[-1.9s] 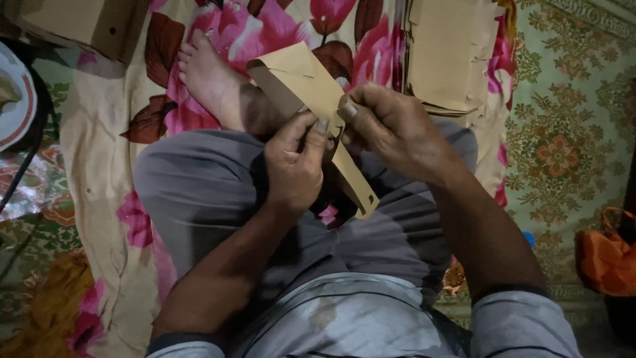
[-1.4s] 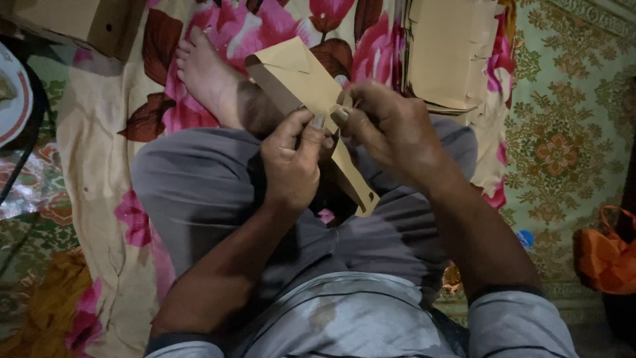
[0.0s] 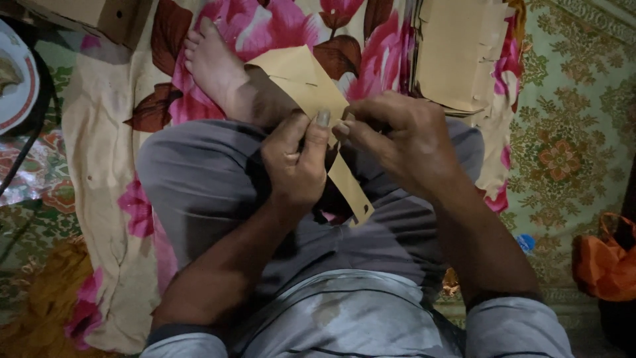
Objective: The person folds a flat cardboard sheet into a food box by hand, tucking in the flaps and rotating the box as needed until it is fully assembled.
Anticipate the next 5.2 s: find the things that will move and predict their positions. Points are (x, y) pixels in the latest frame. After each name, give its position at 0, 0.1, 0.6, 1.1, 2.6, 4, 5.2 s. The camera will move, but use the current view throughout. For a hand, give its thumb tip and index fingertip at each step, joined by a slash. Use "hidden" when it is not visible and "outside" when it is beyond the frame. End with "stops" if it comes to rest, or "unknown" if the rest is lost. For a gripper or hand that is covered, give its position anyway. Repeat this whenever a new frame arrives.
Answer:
brown cardboard food box: (316, 99) (315, 96) (317, 97) (313, 95) (323, 102) (326, 114) (335, 104)
left hand: (323, 112)/(329, 135) (324, 110)/(330, 137) (326, 110)/(331, 141) (315, 109)/(324, 140) (327, 119)/(329, 142) (337, 135)/(340, 126) (335, 127)/(337, 128)
right hand: (347, 121)/(345, 114) (346, 121)/(346, 114) (349, 116)/(348, 116) (346, 129)/(336, 121) (351, 126)/(346, 127) (356, 137)/(356, 144) (361, 128)/(357, 135)

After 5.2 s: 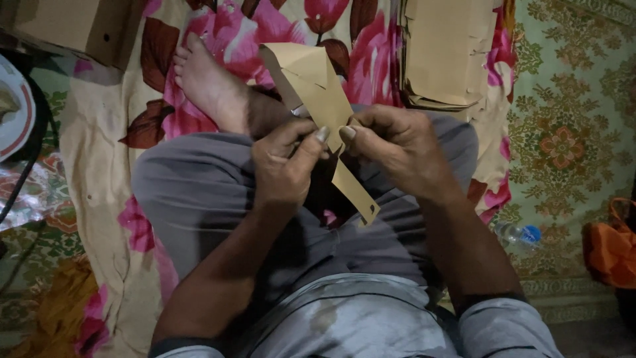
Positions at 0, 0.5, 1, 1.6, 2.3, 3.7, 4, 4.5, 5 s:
left hand: (324, 130)/(327, 131) (325, 131)/(326, 140) (332, 137)/(334, 147) (331, 137)/(331, 143) (326, 135)/(326, 142) (324, 134)/(324, 127) (323, 133)/(325, 130) (310, 125)/(317, 127) (282, 118)/(313, 121)
right hand: (350, 130)/(346, 137) (354, 136)/(354, 142) (353, 133)/(354, 139) (352, 132)/(350, 136) (356, 136)/(355, 139) (345, 135)/(340, 143) (348, 132)/(344, 131) (347, 137)/(340, 143) (339, 162)/(334, 170)

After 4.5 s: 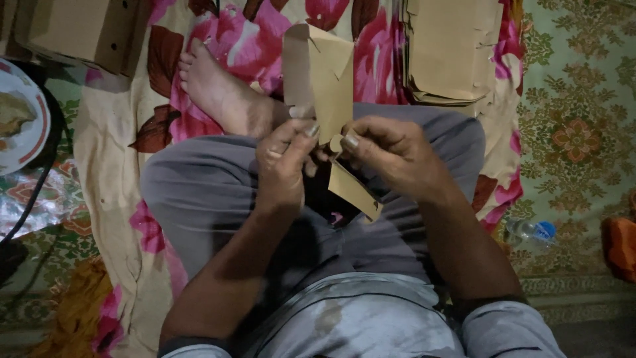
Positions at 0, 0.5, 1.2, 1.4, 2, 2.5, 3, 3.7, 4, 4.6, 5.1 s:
brown cardboard food box: (328, 107) (328, 114) (298, 137) (291, 134) (294, 132) (294, 131) (301, 128) (302, 125) (298, 122) (303, 125) (306, 116)
left hand: (313, 127)/(320, 129) (284, 123)/(315, 124) (263, 144)/(277, 154) (272, 140)/(282, 149) (287, 139)/(294, 149) (281, 141)/(284, 156) (294, 142)/(297, 147) (296, 138)/(296, 152) (288, 133)/(290, 154) (297, 143)/(299, 156) (291, 133)/(293, 155)
right hand: (349, 139)/(343, 145) (340, 165)/(337, 172) (321, 163)/(316, 172) (319, 161)/(311, 162) (320, 151)/(321, 158) (326, 166)/(321, 160) (328, 138)/(330, 145) (327, 137)/(327, 145) (325, 153)/(328, 149) (327, 140)/(330, 139) (322, 144)/(323, 138)

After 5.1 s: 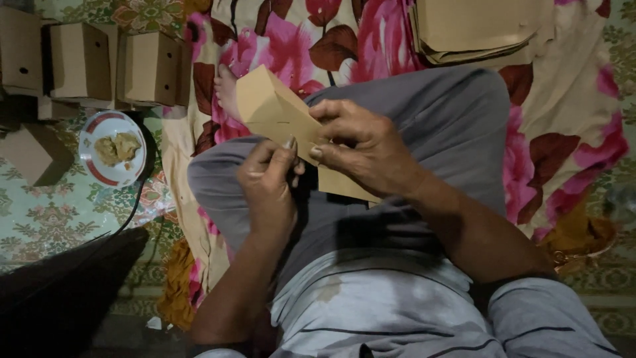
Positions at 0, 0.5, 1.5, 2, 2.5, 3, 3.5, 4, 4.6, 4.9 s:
brown cardboard food box: (295, 127) (296, 129) (293, 137) (286, 142) (281, 138) (280, 143) (309, 168) (315, 165) stops
left hand: (290, 144)/(295, 162) (291, 144)/(295, 156) (308, 147)/(311, 160) (267, 140)/(295, 157) (285, 152)/(287, 167) (279, 149)/(288, 165) (313, 212)/(305, 184) (275, 184)/(279, 162) (305, 190)/(305, 168) (290, 188)/(295, 173)
right hand: (312, 149)/(312, 143) (323, 148)/(323, 141) (323, 135)/(320, 131) (313, 152)/(307, 127) (309, 166)/(302, 157) (309, 163)/(302, 158) (335, 100)/(323, 110) (342, 88)/(333, 108) (341, 85)/(334, 111) (343, 89)/(334, 110)

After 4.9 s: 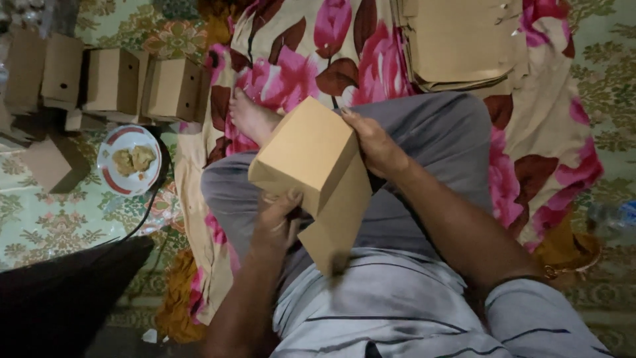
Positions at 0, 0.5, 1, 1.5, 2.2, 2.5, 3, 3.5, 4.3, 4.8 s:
brown cardboard food box: (318, 173) (311, 175) (318, 162) (323, 137) (334, 125) (347, 112) (325, 120) (313, 130) (311, 169) (332, 168)
left hand: (293, 196)/(298, 182) (278, 191)/(284, 167) (254, 191)/(265, 183) (272, 171)/(275, 155) (269, 178)/(275, 174) (323, 224)/(324, 223) (300, 185)/(316, 189) (293, 165)/(294, 150) (303, 205)/(305, 206) (334, 208)/(339, 213)
right hand: (347, 107)/(338, 126) (356, 119)/(340, 109) (370, 127)/(353, 102) (336, 138)/(337, 129) (348, 131)/(342, 127) (358, 121)/(350, 119) (337, 153)/(335, 145) (314, 167)/(314, 166) (342, 282)/(327, 276) (341, 189)/(332, 165)

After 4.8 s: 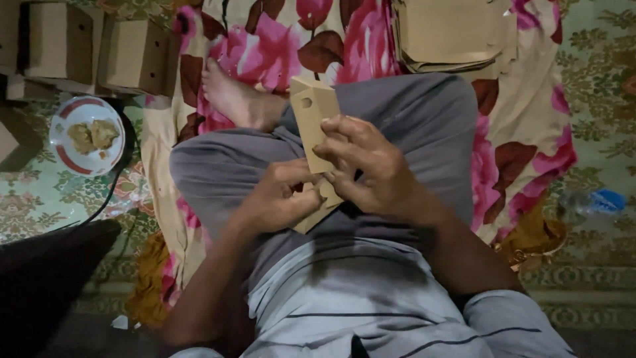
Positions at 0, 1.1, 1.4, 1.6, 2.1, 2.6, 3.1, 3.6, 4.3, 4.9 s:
left hand: (317, 192)/(323, 198) (315, 174)/(315, 179) (315, 182)/(318, 183) (312, 184)/(316, 182) (311, 179)/(316, 175) (314, 176)/(318, 173) (315, 175)/(318, 175) (318, 173)/(321, 169) (319, 170)/(321, 166) (319, 174)/(323, 173)
right hand: (325, 173)/(317, 146) (324, 177)/(323, 175) (330, 176)/(327, 173) (329, 175)/(327, 172) (331, 177)/(326, 176) (331, 169)/(325, 165) (333, 169)/(332, 173) (337, 166)/(331, 164) (337, 171)/(331, 164) (335, 174)/(334, 156)

